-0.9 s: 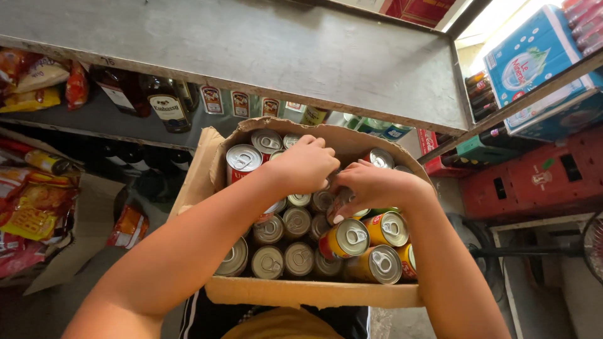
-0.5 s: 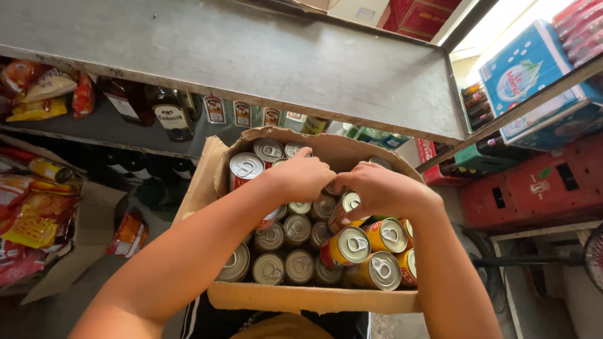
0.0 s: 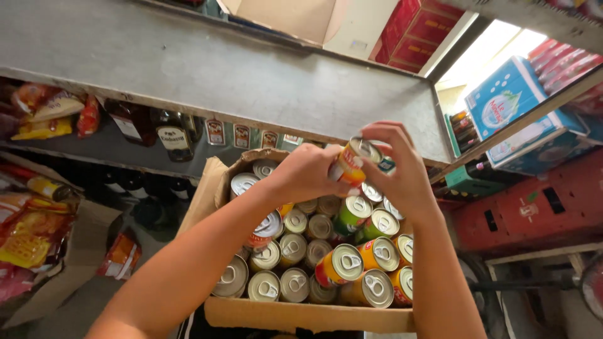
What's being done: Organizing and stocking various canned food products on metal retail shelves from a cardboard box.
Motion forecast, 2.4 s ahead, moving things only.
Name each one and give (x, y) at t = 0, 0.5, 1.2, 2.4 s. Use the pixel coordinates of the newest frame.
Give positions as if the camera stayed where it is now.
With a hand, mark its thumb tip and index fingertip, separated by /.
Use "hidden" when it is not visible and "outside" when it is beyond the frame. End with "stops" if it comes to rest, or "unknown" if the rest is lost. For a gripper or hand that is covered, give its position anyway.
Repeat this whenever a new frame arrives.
yellow-orange pull-tab can: (354, 161) (415, 92) outside outside
left hand: (353, 199)/(345, 166) (404, 132)/(396, 75) outside outside
right hand: (361, 167)/(363, 135) (397, 119)/(443, 56) outside outside

